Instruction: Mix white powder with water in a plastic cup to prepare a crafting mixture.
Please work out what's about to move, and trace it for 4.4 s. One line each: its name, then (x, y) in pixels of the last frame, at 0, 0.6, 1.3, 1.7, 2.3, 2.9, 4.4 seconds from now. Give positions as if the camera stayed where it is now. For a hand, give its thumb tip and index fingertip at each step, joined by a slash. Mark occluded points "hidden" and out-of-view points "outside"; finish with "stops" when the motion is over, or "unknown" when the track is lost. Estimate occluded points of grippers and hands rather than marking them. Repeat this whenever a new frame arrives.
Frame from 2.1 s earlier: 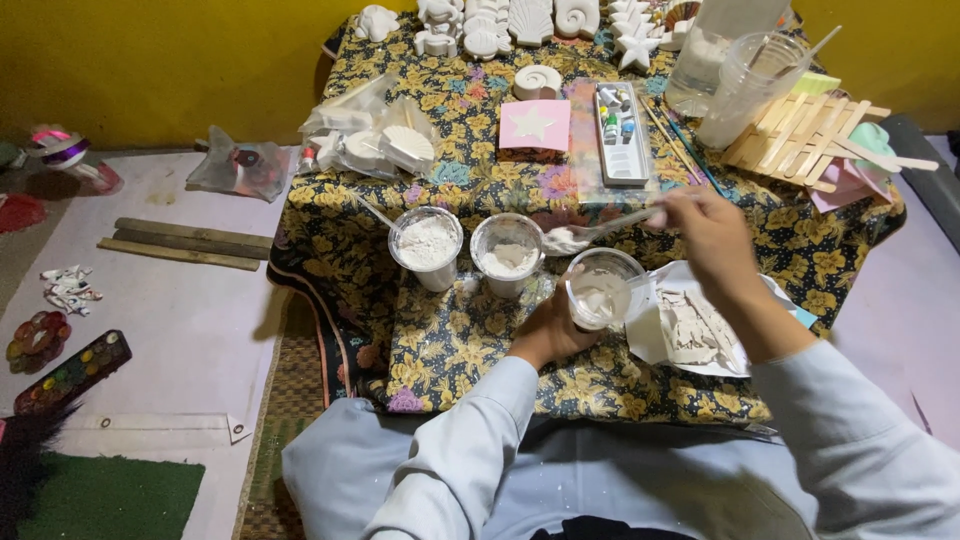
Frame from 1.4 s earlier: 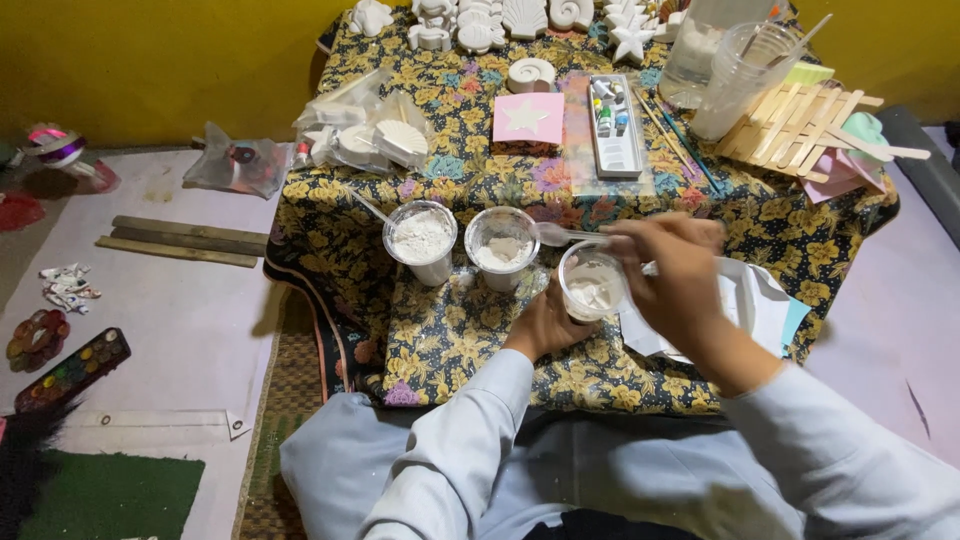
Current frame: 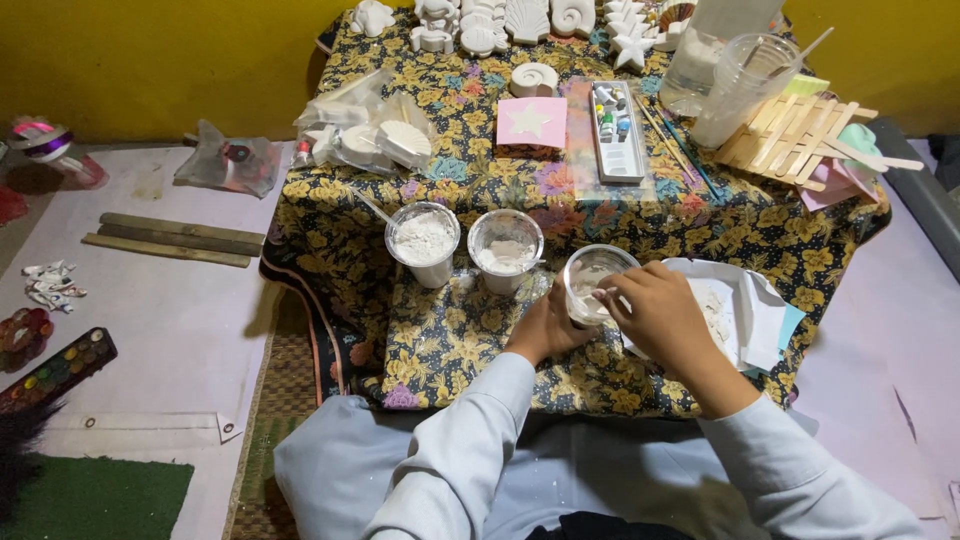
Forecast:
clear plastic spoon coated with paste: (603, 293) (597, 284) (596, 279) (588, 289) (584, 284) (597, 278) (605, 282)
right hand: (609, 294)/(605, 290) (604, 286)/(604, 284) (604, 282)/(605, 283) (596, 289)/(594, 290) (593, 284)/(590, 288) (599, 278)/(599, 285) (610, 268)/(620, 291)

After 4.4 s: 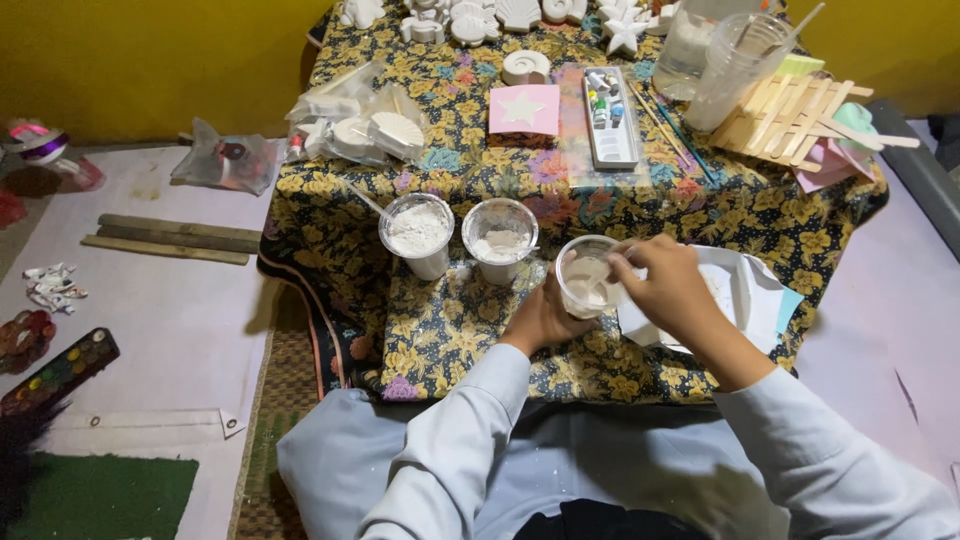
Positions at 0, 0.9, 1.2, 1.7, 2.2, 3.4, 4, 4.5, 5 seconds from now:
clear plastic spoon coated with paste: (603, 272) (584, 266) (585, 276) (587, 291) (590, 275) (596, 290) (585, 286) (595, 289) (586, 284)
left hand: (597, 327)/(571, 249) (593, 330)/(575, 253) (597, 327)/(575, 264) (595, 325)/(576, 264) (593, 324)/(576, 268) (592, 327)/(570, 266) (593, 327)/(572, 257) stops
right hand: (607, 257)/(619, 280) (594, 267)/(592, 269) (595, 276)/(592, 277) (589, 288)/(591, 292) (592, 277)/(590, 281) (604, 289)/(602, 295) (588, 287)/(589, 291) (602, 285)/(601, 290) (598, 284)/(595, 289)

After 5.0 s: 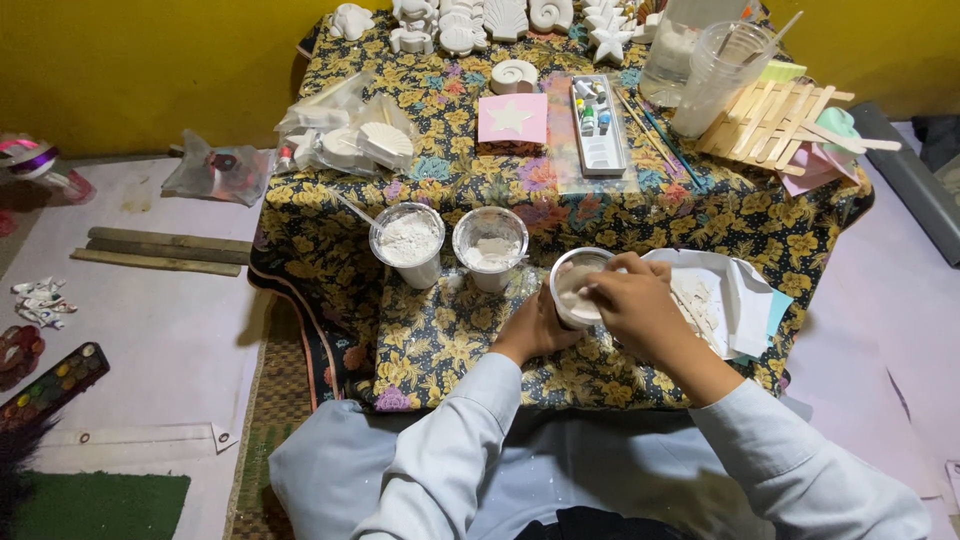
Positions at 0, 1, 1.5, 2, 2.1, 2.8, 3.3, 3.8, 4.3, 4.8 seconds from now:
clear plastic cup of wet mixture: (582, 287) (581, 290) (584, 287) (579, 286) (581, 288) (579, 288) (580, 286) (584, 288) (595, 306) (606, 324)
clear plastic spoon coated with paste: (582, 291) (576, 296) (591, 276) (579, 293) (590, 282) (576, 284) (579, 296) (601, 288) (624, 324) (622, 334)
left hand: (589, 336)/(568, 265) (591, 337)/(568, 269) (591, 335)/(569, 272) (587, 332)/(565, 263) (584, 333)/(563, 262) (588, 335)/(565, 273) (589, 333)/(568, 267) (588, 334)/(562, 272) (576, 324)/(571, 272) (583, 324)/(583, 289)
right hand: (594, 291)/(591, 296) (588, 293)/(582, 297) (596, 283)/(592, 291) (589, 294)/(590, 304) (594, 287)/(595, 293) (584, 285)/(582, 295) (585, 294)/(581, 302) (612, 286)/(605, 288) (644, 326)/(633, 318) (636, 326)/(627, 330)

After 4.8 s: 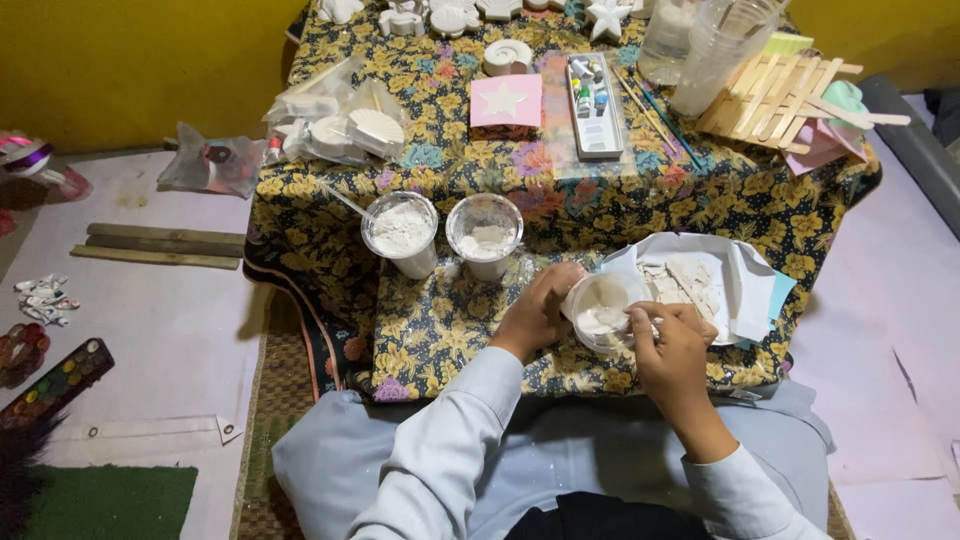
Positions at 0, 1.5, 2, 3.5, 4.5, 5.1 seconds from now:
clear plastic cup of wet mixture: (607, 310) (571, 274) (566, 277) (570, 266) (568, 289) (570, 295)
clear plastic spoon dusted with powder: (516, 258) (489, 234) (501, 232) (578, 219) (510, 262) (510, 262)
clear plastic spoon coated with paste: (624, 321) hidden hidden (590, 270) (589, 301) (587, 317)
left hand: (585, 311)/(583, 276) (580, 310)/(552, 262) (584, 306)/(550, 250) (585, 309)/(545, 245) (575, 320)/(567, 259) (579, 312)/(562, 267)
right hand: (638, 313)/(629, 317) (498, 234)/(496, 232) (508, 199)/(516, 215) (618, 200)/(611, 204) (603, 307)/(599, 304) (596, 320)/(591, 319)

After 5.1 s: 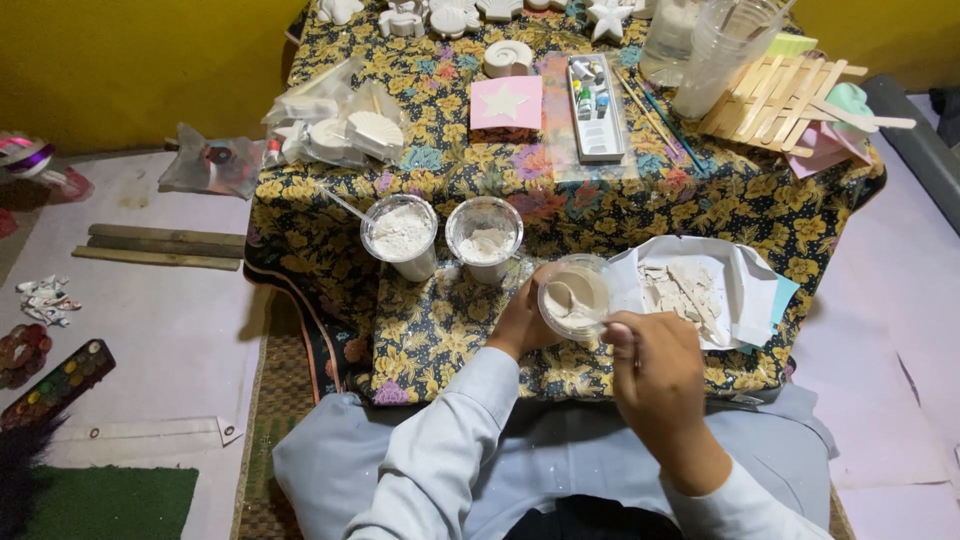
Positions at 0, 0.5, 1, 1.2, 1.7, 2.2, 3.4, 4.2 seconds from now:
clear plastic cup of wet mixture: (578, 297) (579, 305) (587, 281) (581, 275) (585, 274) (583, 274) (581, 281) (584, 285)
clear plastic spoon coated with paste: (595, 320) (581, 322) (586, 295) (574, 288) (586, 282) (584, 265) (578, 273) (576, 291)
right hand: (606, 325)/(601, 324) (588, 327)/(585, 326) (597, 298)/(589, 293) (585, 287)/(581, 287) (586, 276)/(591, 288) (590, 259)/(588, 266) (583, 268)/(583, 281) (580, 285)/(578, 287)

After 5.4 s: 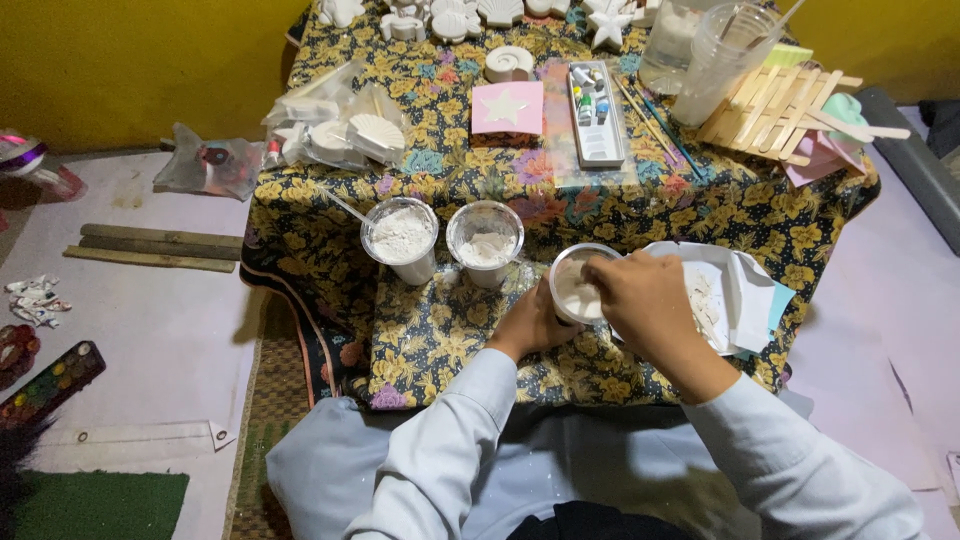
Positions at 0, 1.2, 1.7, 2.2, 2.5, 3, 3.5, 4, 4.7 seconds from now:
clear plastic cup of wet mixture: (585, 283) (580, 283) (578, 282) (596, 299) (597, 304) (603, 309) (598, 300) (585, 268) (588, 266)
clear plastic spoon coated with paste: (585, 279) (577, 274) (576, 267) (611, 295) (603, 307) (596, 321) (625, 301) (616, 282) (616, 282)
left hand: (581, 328)/(562, 270) (587, 326)/(561, 266) (585, 329)/(561, 267) (583, 330)/(572, 268) (581, 329)/(573, 269) (584, 329)/(579, 275) (584, 330)/(574, 268) (594, 317)/(553, 264) (568, 326)/(527, 281)
right hand: (591, 276)/(587, 279) (587, 273)/(580, 273) (586, 267)/(580, 268) (637, 308)/(621, 304) (623, 323)/(609, 321) (605, 326)/(601, 326) (656, 308)/(645, 305) (662, 290)/(666, 238) (879, 183)/(902, 167)

